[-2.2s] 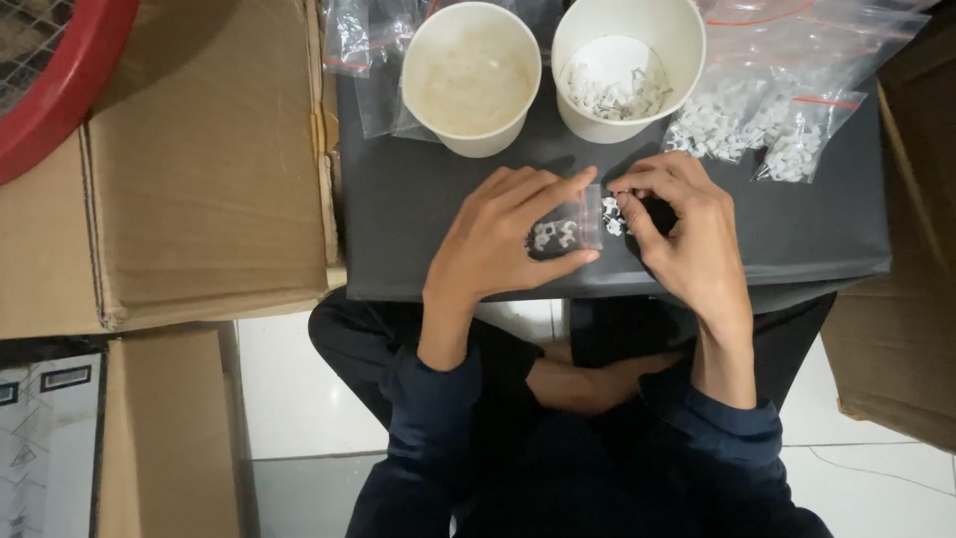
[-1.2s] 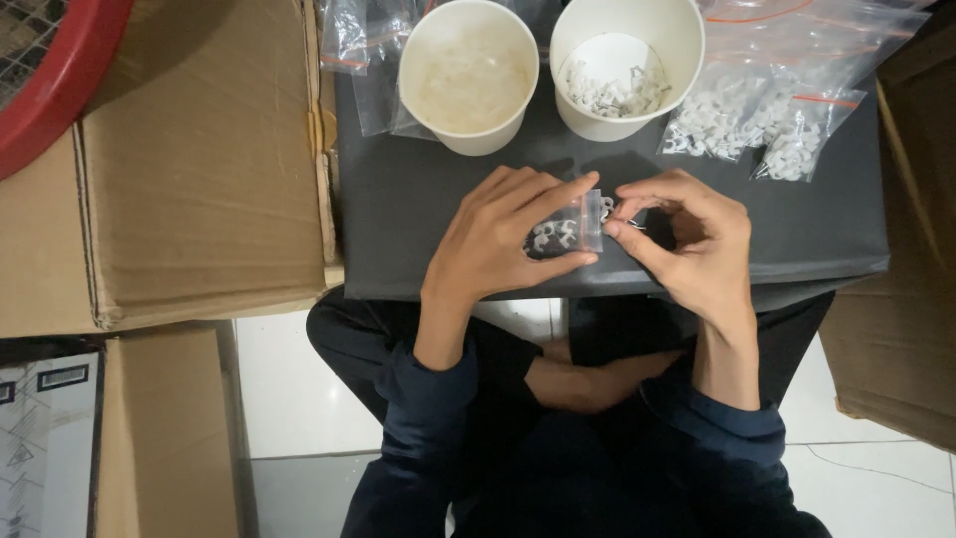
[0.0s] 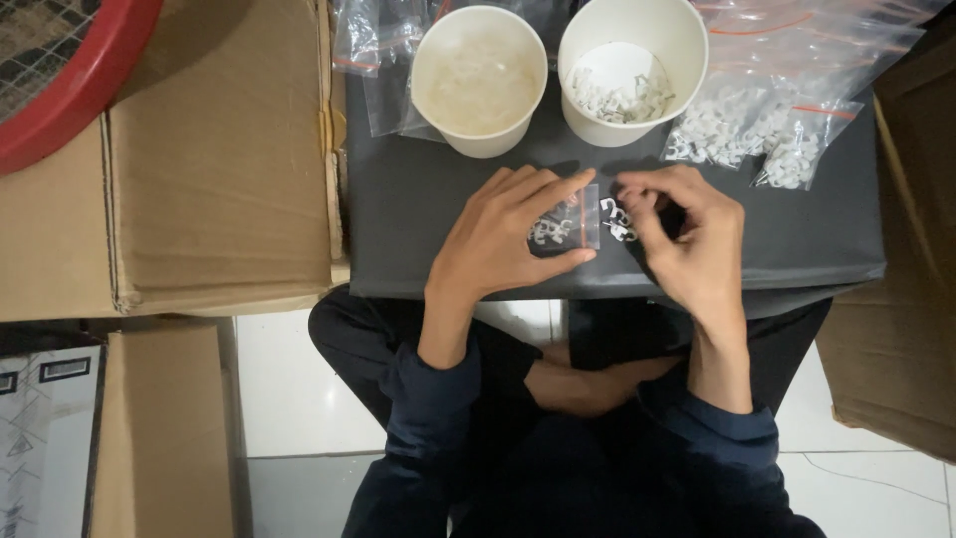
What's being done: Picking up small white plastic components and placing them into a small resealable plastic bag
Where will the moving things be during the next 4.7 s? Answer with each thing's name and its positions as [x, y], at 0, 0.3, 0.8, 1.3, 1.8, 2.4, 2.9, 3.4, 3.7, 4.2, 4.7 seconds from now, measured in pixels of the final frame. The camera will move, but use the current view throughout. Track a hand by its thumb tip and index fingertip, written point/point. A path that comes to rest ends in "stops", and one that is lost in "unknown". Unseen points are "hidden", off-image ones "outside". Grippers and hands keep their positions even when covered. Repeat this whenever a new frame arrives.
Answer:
small white cable clip: hidden hidden hidden hidden hidden hidden hidden [628, 228] [628, 223] [613, 218] [602, 232]
small white cable clip: hidden hidden [619, 225] [634, 209] [612, 219] [603, 224] hidden hidden hidden hidden hidden
left hand: [589, 253]/[597, 173] [593, 247]/[597, 166] [591, 248]/[590, 172] [595, 250]/[598, 174] [598, 254]/[602, 179] [593, 255]/[599, 181] [596, 255]/[599, 177] [597, 249]/[580, 163] [595, 251]/[591, 175] [595, 258]/[600, 182] [597, 259]/[601, 183]
right hand: [632, 196]/[617, 184] [621, 240]/[612, 220] [622, 228]/[613, 217] [633, 212]/[632, 206] [616, 223]/[623, 221] [612, 224]/[611, 234] [649, 196]/[642, 199] [623, 241]/[615, 226] [623, 227]/[615, 223] [615, 217]/[619, 215] [603, 225]/[614, 231]

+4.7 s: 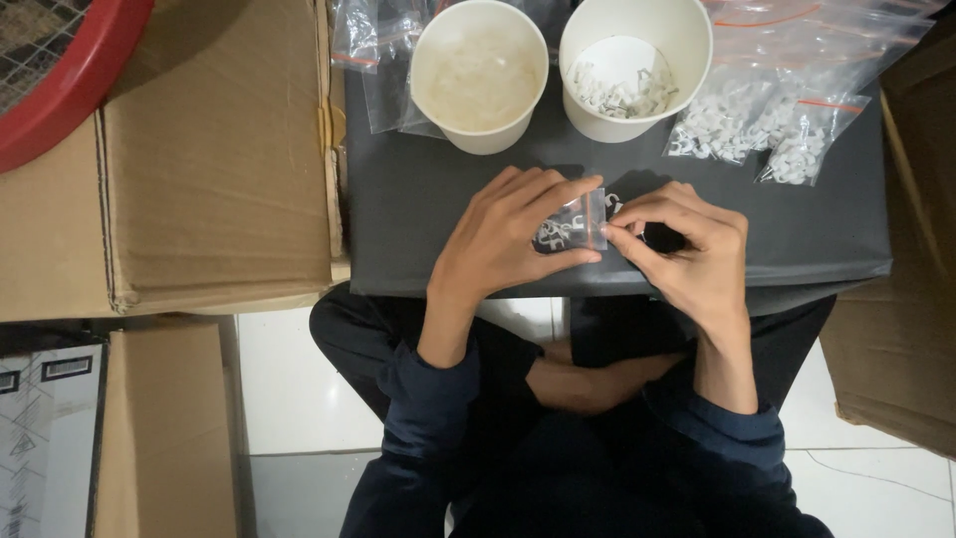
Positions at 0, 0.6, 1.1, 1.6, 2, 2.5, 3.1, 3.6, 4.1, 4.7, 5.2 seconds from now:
small white cable clip: hidden [632, 215] [632, 215] [632, 209] [649, 197] [648, 200] [621, 191] [608, 207] [598, 222] hidden hidden
left hand: [598, 255]/[602, 179] [600, 247]/[593, 170] [593, 240]/[591, 160] [596, 237]/[590, 161] [603, 240]/[600, 166] [602, 242]/[602, 168] [602, 242]/[605, 164] [594, 245]/[596, 174] [598, 248]/[602, 172] [596, 250]/[605, 175] [591, 243]/[580, 157]
right hand: [605, 221]/[615, 227] [663, 181]/[647, 159] [632, 222]/[629, 203] [636, 205]/[634, 203] [654, 185]/[649, 184] [657, 186]/[645, 186] [621, 192]/[627, 177] [618, 208]/[616, 203] [601, 220]/[615, 223] [601, 221]/[611, 224] [655, 242]/[655, 209]

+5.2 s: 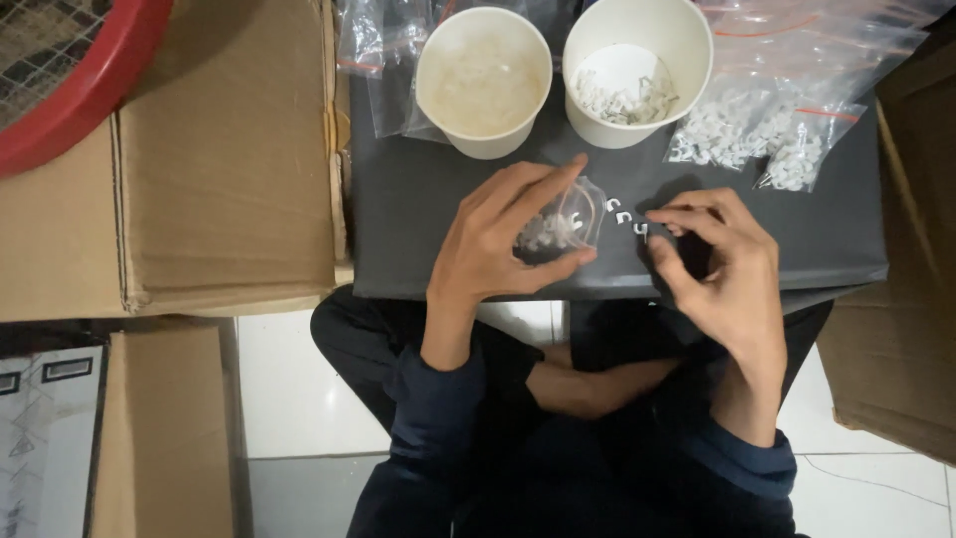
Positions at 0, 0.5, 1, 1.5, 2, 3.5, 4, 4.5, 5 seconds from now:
small zip bag of white clips: [563, 223] [573, 229] [577, 229] [582, 213] [576, 217] [574, 211] [577, 218] [585, 219] [588, 199]
small white cable clip: [623, 218] [623, 218] [623, 218] [631, 209] [634, 193] hidden hidden hidden hidden
left hand: [592, 247]/[581, 163] [608, 253]/[607, 173] [614, 255]/[608, 174] [610, 243]/[617, 159] [605, 249]/[607, 162] [594, 245]/[596, 158] [598, 253]/[605, 171] [609, 250]/[608, 170] [600, 238]/[578, 129]
right hand: [654, 246]/[654, 214] [641, 223]/[649, 217] [676, 199]/[675, 187] [627, 218]/[635, 205] [633, 199]/[636, 188] [623, 205]/[629, 201] [615, 211]/[625, 207] [594, 257]/[598, 220] [627, 194]/[623, 191]

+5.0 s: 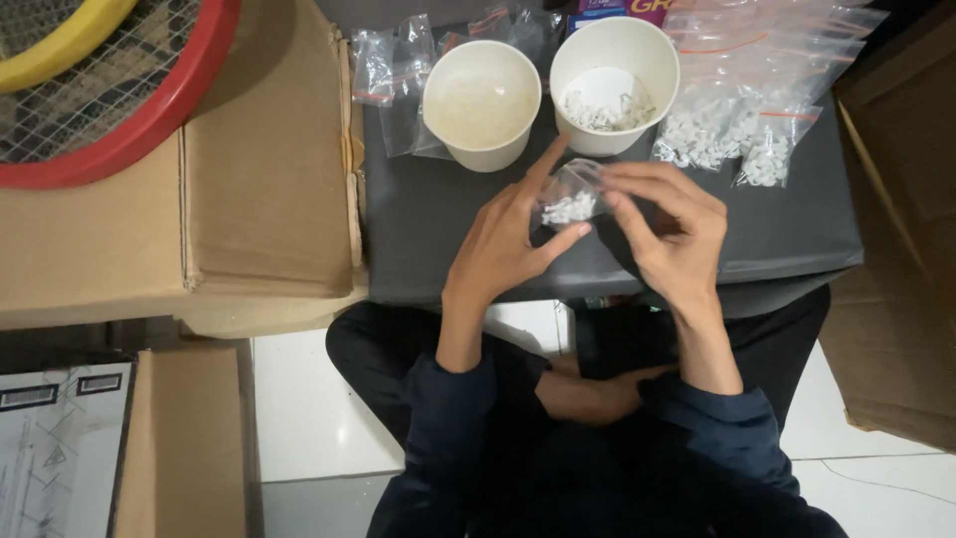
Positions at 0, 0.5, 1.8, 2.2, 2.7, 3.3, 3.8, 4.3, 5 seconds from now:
small zip bag of white clips: [572, 197] [600, 185] [740, 90] stops
filled zip bag with red seal: [771, 148] [771, 148] [771, 148] [771, 148] [771, 148] [771, 148] [784, 120] [786, 94] [812, 81]
left hand: [586, 233]/[560, 137] [586, 238]/[570, 163] [525, 179]/[540, 157] [554, 168]/[549, 144] [573, 168]/[565, 146] [576, 172]/[565, 153] [578, 179]/[565, 160] [577, 177]/[567, 160] [562, 186]/[556, 159]
right hand: [605, 190]/[601, 187] [608, 200]/[633, 151] [630, 189]/[610, 177] [655, 178]/[619, 165] [700, 149]/[693, 148] [710, 138]/[708, 132] [769, 131]/[894, 24] [777, 118]/outside [908, 35]/outside

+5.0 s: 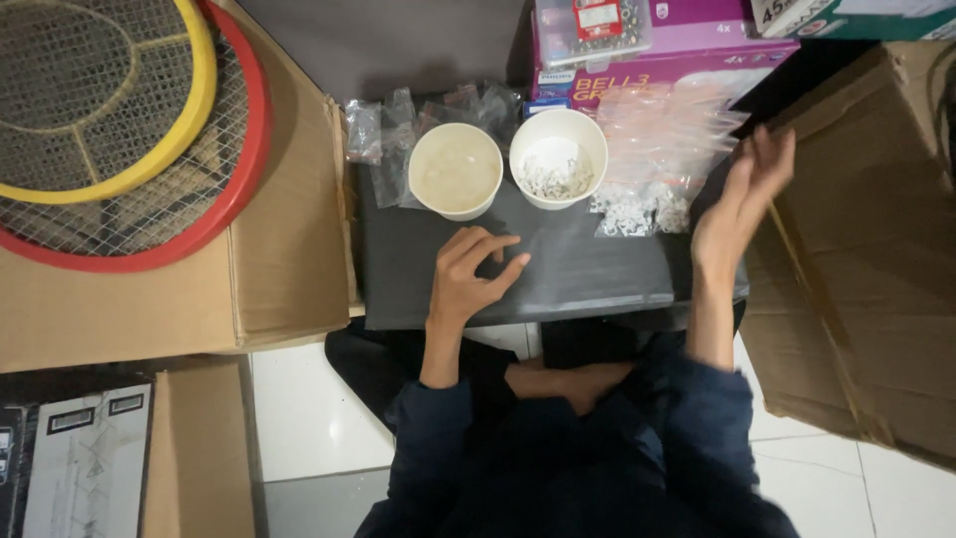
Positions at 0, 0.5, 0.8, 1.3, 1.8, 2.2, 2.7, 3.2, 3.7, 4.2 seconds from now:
empty small zip bag: hidden hidden hidden hidden hidden hidden hidden hidden [367, 165] [377, 200]
left hand: [521, 256]/[516, 240] [529, 257]/[522, 246] [529, 256]/[521, 245] [529, 255]/[519, 244] [531, 256]/[522, 246] [487, 227]/[486, 218] [438, 233]/[430, 222] [384, 184]/[367, 165] [365, 156]/[355, 152] [382, 259]/[365, 233]
right hand: [745, 161]/[788, 132] [667, 219]/[680, 221] [622, 246]/[625, 244] [621, 216]/[619, 216] [662, 211]/[665, 212] [666, 233]/[660, 228] [629, 231]/[635, 256] [639, 235]/[649, 219] [644, 234]/[639, 225] [605, 252]/[607, 238]

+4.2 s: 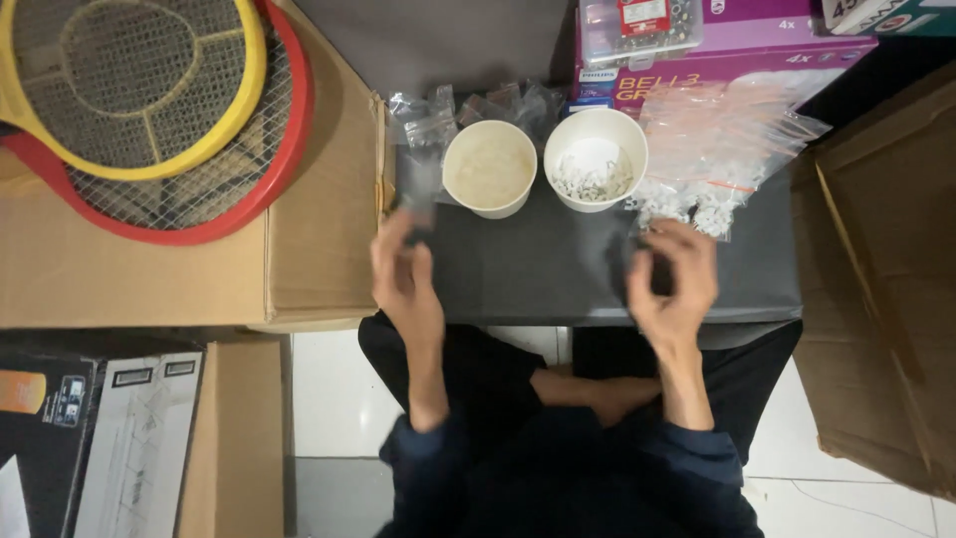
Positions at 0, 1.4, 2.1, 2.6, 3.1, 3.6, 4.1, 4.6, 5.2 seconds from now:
empty small zip bag: [418, 185] [572, 235] [582, 239] [578, 239] stops
left hand: [419, 242]/[405, 216] [586, 236]/[582, 214] [601, 254]/[594, 210] [595, 246]/[584, 217] [596, 248]/[582, 221] [596, 243]/[577, 220] [597, 245]/[580, 212] [595, 246]/[575, 206] [595, 245]/[581, 216]
right hand: [643, 249]/[645, 234] [592, 252]/[602, 219] [565, 153]/[566, 160] [538, 173]/[568, 182] [540, 172]/[576, 199] [534, 171]/[575, 204] [538, 168]/[584, 210] [536, 174]/[583, 208] [554, 158]/[592, 201]

